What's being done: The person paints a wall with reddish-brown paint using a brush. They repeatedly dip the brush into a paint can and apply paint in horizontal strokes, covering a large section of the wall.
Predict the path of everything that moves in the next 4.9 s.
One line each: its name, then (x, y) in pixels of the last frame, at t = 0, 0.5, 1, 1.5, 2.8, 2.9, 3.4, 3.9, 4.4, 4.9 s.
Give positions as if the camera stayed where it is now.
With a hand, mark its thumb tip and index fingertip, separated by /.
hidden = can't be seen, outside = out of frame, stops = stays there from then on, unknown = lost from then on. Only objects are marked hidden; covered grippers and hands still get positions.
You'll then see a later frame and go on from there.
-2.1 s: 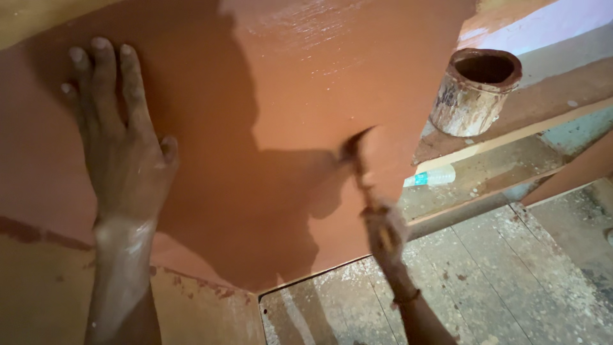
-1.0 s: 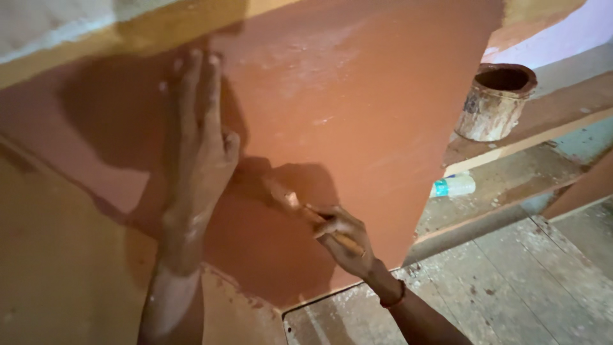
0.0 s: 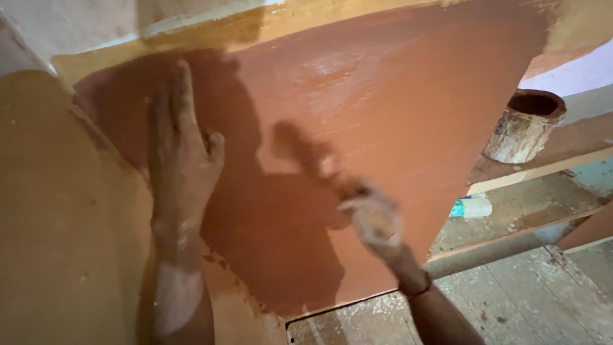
wide paintbrush with wooden handle: (332, 172) (401, 121) (378, 113) (338, 140) (272, 189) (299, 179) (269, 196) (225, 133) (208, 129) (261, 127)
left hand: (206, 134)/(180, 68) (212, 141)/(180, 77) (204, 141)/(168, 82) (202, 143)/(181, 87) (196, 173)/(166, 125) (201, 174)/(167, 129) (192, 181)/(161, 137) (149, 210)/(85, 177) (170, 205)/(108, 171) (179, 216)/(119, 186)
right hand: (363, 232)/(356, 207) (401, 158)/(397, 155) (403, 147)/(399, 139) (347, 180)/(341, 177) (289, 220)/(284, 220) (312, 211)/(306, 213) (287, 234)/(276, 234) (257, 157)/(250, 157) (237, 154)/(228, 156) (259, 165)/(253, 167)

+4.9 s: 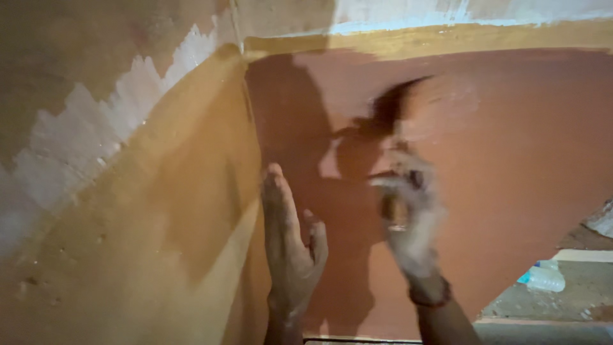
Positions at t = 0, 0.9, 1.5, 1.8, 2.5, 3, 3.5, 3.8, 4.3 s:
wide paintbrush with wooden handle: (399, 149) (330, 192) (464, 195) (333, 204) (414, 156) (482, 153) (482, 193) (441, 212) (500, 220)
left hand: (304, 214)/(274, 176) (299, 200)/(278, 164) (298, 169)/(281, 120) (300, 168)/(289, 119) (298, 180)/(282, 130) (321, 185)/(311, 138) (359, 194)/(364, 148) (366, 195)/(372, 151) (360, 201)/(367, 158)
right hand: (386, 184)/(381, 184) (354, 219)/(350, 221) (449, 232)/(441, 230) (354, 238)/(351, 224) (419, 206)/(422, 180) (494, 185)/(500, 184) (491, 248)/(505, 225) (463, 258)/(452, 260) (494, 259)/(502, 251)

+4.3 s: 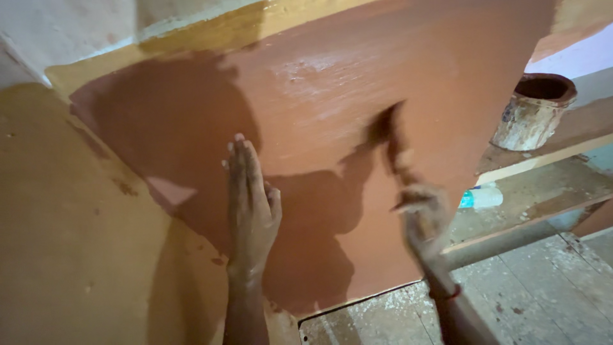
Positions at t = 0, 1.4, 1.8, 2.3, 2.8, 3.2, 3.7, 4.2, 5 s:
wide paintbrush with wooden handle: (402, 166) (417, 198) (485, 192) (428, 182) (395, 174) (467, 141) (375, 155) (583, 95) (567, 91)
left hand: (261, 187)/(246, 143) (292, 189)/(285, 144) (298, 191)/(293, 149) (302, 185)/(296, 142) (301, 188)/(294, 145) (295, 188)/(285, 146) (302, 164)/(291, 119) (308, 136)/(298, 86) (519, 196)/(534, 154)
right hand: (404, 203)/(410, 193) (429, 225)/(430, 222) (479, 222)/(476, 221) (447, 218)/(442, 225) (422, 216)/(409, 212) (471, 175)/(468, 175) (404, 204)/(397, 210) (596, 139)/(592, 134) (585, 96)/(581, 88)

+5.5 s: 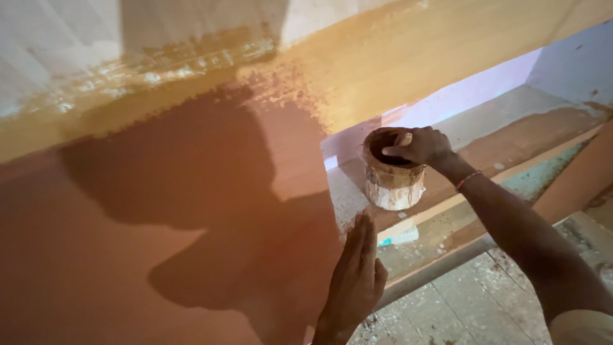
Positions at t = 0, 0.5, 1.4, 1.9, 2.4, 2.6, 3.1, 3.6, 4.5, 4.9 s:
wide paintbrush with wooden handle: (397, 149) (425, 139) (508, 134) (422, 187) (325, 247) (282, 274) (202, 290) (239, 266) (171, 325) (262, 292)
left hand: (376, 261)/(369, 219) (382, 252)/(375, 211) (390, 249)/(387, 207) (305, 301)/(282, 271) outside outside outside outside outside outside
right hand: (385, 153)/(392, 137) (440, 136)/(440, 131) (534, 128)/(528, 127) unknown

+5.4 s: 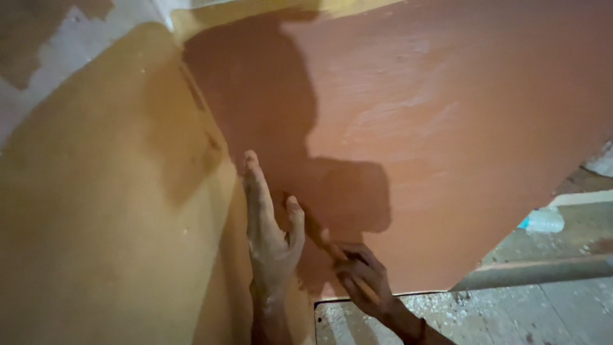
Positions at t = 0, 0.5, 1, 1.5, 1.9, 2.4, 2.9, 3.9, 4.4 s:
wide paintbrush with wooden handle: (326, 240) (449, 216) (301, 234) (300, 225) (363, 193) (306, 194) (390, 205) (290, 165) (490, 165)
left hand: (290, 197)/(249, 160) (262, 200)/(218, 164) (238, 215)/(193, 188) (234, 215)/(188, 184) (241, 214)/(197, 182) (256, 211)/(215, 176) (256, 189)/(218, 151) (242, 198)/(194, 158) (254, 189)/(213, 147)
right hand: (342, 267)/(341, 263) (442, 239)/(439, 234) (317, 265)/(312, 260) (314, 254)/(310, 253) (367, 225)/(366, 222) (327, 224)/(324, 220) (417, 238)/(405, 226) (325, 189)/(317, 187) (470, 191)/(468, 191)

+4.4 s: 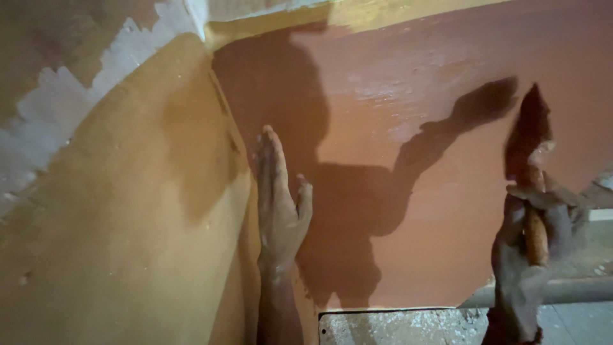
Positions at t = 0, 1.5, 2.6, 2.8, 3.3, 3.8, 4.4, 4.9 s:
wide paintbrush with wooden handle: (532, 168) (376, 220) (321, 243) (364, 228) (398, 223) (424, 226) (582, 240) (411, 225)
left hand: (298, 179)/(269, 134) (329, 156)/(316, 109) (314, 177)/(295, 133) (306, 177)/(287, 132) (326, 172)/(308, 126) (337, 172)/(323, 128) (345, 162)/(338, 115) (352, 133)/(351, 84)
right hand: (510, 193)/(508, 192) (391, 256)/(394, 252) (337, 267)/(336, 261) (368, 255)/(367, 253) (411, 252)/(407, 248) (446, 266)/(438, 255) (565, 264)/(562, 263) (437, 263)/(441, 256)

